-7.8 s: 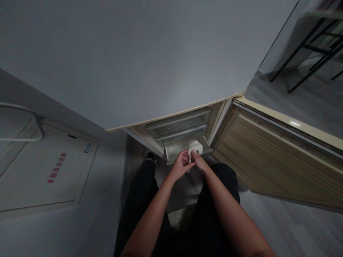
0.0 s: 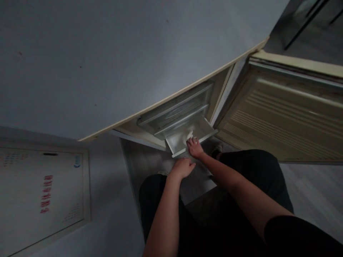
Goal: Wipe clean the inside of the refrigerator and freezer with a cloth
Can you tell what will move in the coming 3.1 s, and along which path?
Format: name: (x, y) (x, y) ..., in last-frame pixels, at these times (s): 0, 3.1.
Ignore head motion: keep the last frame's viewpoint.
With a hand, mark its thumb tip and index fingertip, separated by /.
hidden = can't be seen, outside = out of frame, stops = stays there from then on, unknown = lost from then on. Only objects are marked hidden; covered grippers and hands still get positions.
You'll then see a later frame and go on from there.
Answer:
left hand: (194, 165)/(191, 167) (194, 158)/(194, 145)

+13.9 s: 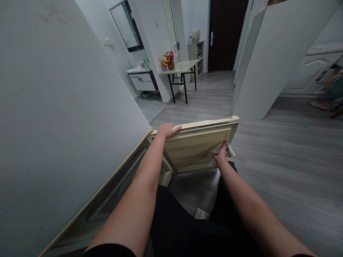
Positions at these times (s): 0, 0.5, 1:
white cloth: hidden (187, 156) (196, 151)

